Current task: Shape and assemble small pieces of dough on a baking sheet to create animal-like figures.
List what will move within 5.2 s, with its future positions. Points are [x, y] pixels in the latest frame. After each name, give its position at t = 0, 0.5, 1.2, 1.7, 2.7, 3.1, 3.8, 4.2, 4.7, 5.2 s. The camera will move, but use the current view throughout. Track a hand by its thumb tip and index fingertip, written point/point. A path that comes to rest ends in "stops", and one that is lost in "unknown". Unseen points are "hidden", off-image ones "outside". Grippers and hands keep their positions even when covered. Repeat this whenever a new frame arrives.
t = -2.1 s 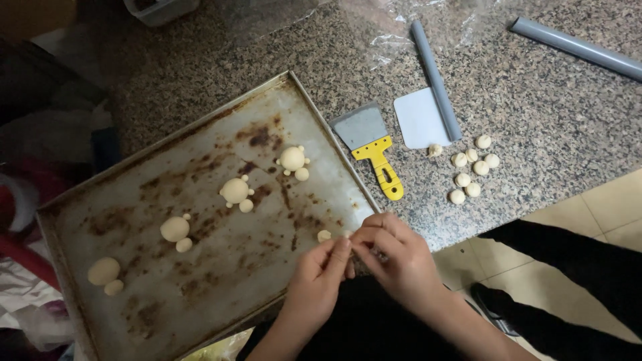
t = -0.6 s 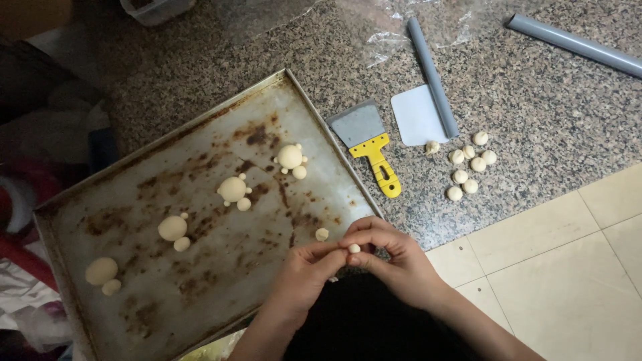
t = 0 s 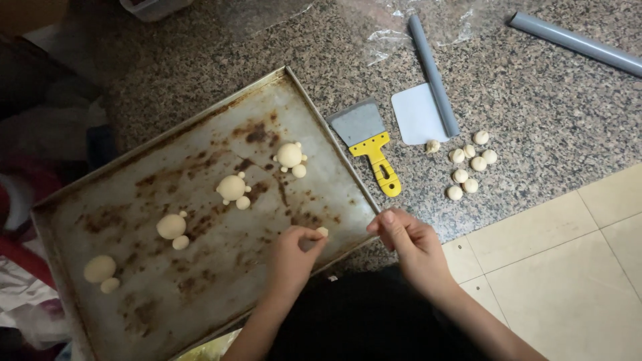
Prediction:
tiny dough ball: [366, 231] [377, 219] [356, 237] [353, 229] [352, 231] [353, 236] [296, 241] [272, 243] [153, 247] [167, 239]
left hand: [324, 239]/[321, 241] [325, 237]/[326, 231] [347, 236]/[352, 233] [344, 233]/[346, 221] [346, 235]/[349, 232] [345, 236]/[348, 233] [356, 247]/[351, 236] [269, 241]/[276, 238] [157, 248]/[153, 246] [169, 240]/[167, 238]
right hand: [386, 216]/[367, 233] [373, 229]/[363, 208] [352, 252]/[342, 226] [362, 235]/[357, 231] [360, 245]/[357, 226] [358, 243]/[351, 232] [352, 253]/[362, 250] [344, 268]/[343, 240] [335, 269]/[326, 249] [340, 267]/[332, 252]

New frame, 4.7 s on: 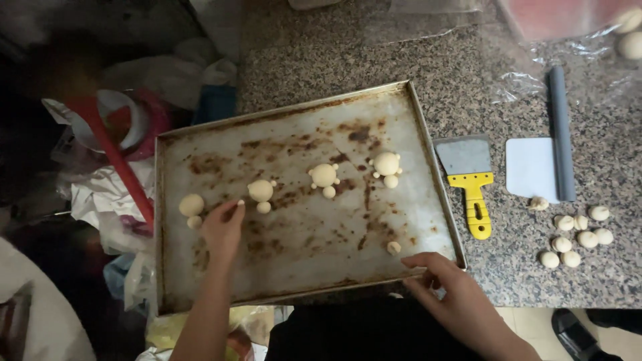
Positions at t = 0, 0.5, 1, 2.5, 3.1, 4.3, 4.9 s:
tiny dough ball: [241, 203] [252, 200] [258, 201] stops
torn lump of dough: [394, 248] [394, 248] [394, 248] [424, 251] [425, 260] [385, 247] hidden
tiny dough ball: hidden hidden hidden hidden hidden [458, 255] [439, 254]
left hand: [242, 204]/[237, 201] [252, 201]/[249, 198] [351, 227]/[354, 215] [419, 258]/[423, 243] [420, 265]/[421, 240] [384, 239]/[383, 237] [432, 254]/[438, 246]
right hand: [407, 285]/[402, 263] [411, 286]/[405, 268] [430, 270]/[425, 255] [455, 259]/[438, 246] [432, 267]/[419, 250] [455, 261]/[455, 256] [447, 263]/[437, 246]

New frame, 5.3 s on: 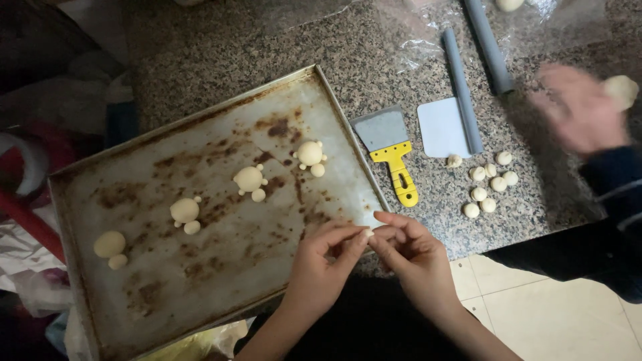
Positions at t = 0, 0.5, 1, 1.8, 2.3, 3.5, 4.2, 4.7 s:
tiny dough ball: [368, 233] [365, 240] [362, 237] [362, 243] [366, 237] [354, 233] [358, 230] [366, 240]
left hand: [364, 237]/[370, 230] [356, 237]/[357, 263] [361, 245]/[361, 225] [349, 230]/[363, 230] [360, 242]/[367, 228] [361, 237]/[374, 244] [361, 242]/[372, 225] [365, 247]/[375, 254]
right hand: [374, 242]/[374, 215] [368, 245]/[373, 249] [368, 245]/[366, 239] [370, 244]/[370, 245] [373, 244]/[369, 239] [381, 241]/[379, 236] [372, 248]/[366, 235] [371, 249]/[361, 233]

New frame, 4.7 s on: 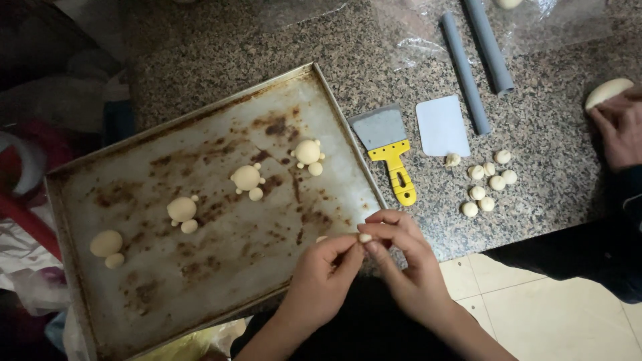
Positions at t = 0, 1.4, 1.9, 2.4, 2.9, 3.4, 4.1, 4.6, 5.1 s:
torn lump of dough: [321, 239] [321, 239] [321, 239] [321, 239] [321, 239] [321, 239] [345, 246] [354, 250] [357, 254]
tiny dough ball: [364, 238] [353, 253] [201, 227] [203, 210] stops
left hand: [363, 245]/[373, 252] [359, 256]/[355, 233] [206, 231]/[204, 221] [207, 211]/[205, 210] [208, 213]/[204, 210] [239, 214]/[237, 207] [344, 243]/[342, 242] [349, 249]/[356, 247] [350, 256]/[353, 256]
right hand: [369, 247]/[359, 231] [358, 260]/[354, 247] [357, 263]/[352, 237] [356, 265]/[352, 240] [353, 264]/[348, 241] [355, 260]/[350, 239] [350, 260]/[344, 226] [351, 260]/[345, 237] [356, 256]/[355, 254]

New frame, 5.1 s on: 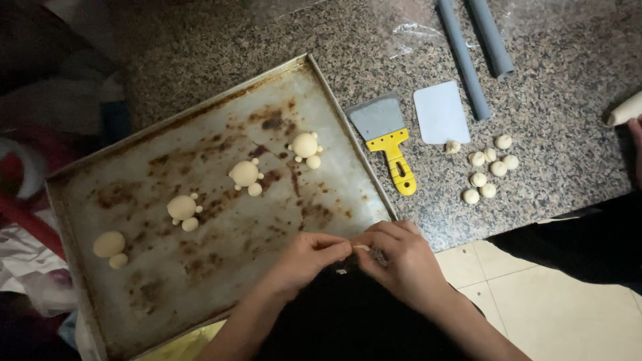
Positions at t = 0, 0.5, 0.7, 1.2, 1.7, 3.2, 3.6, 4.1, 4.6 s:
torn lump of dough: [356, 247] [336, 219] [334, 213] [326, 208] stops
left hand: [349, 249]/[353, 248] [338, 219]/[330, 221] [336, 214]/[332, 213] [362, 227]/[366, 219] [366, 227]/[368, 219] [365, 222]/[367, 209] [360, 222]/[362, 213] [366, 227]/[364, 218] [365, 230]/[366, 223]
right hand: [354, 249]/[354, 246] [375, 234]/[376, 230] [377, 234]/[373, 227] [377, 229]/[366, 213] [373, 229]/[368, 223] [379, 223]/[372, 217] [380, 231]/[363, 213] [371, 230]/[381, 195] [369, 230]/[364, 216]

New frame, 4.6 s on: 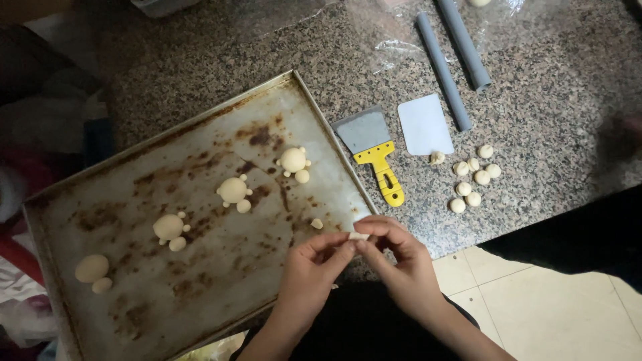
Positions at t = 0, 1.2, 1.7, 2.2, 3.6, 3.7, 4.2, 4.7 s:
tiny dough piece: [358, 236] [354, 236] [348, 244] [338, 234] [367, 250] [366, 253] [226, 271] [120, 285]
left hand: [356, 245]/[357, 237] [348, 242]/[347, 236] [340, 243]/[339, 231] [337, 242]/[333, 227] [368, 265]/[375, 254] [363, 257]/[366, 269] [311, 271]/[317, 259] [121, 289]/[134, 286]
right hand: [359, 245]/[354, 230] [360, 243]/[351, 236] [351, 251]/[341, 242] [348, 241]/[335, 229] [371, 257]/[360, 243] [372, 261]/[356, 245] [319, 274]/[309, 270] [275, 302]/[263, 273]

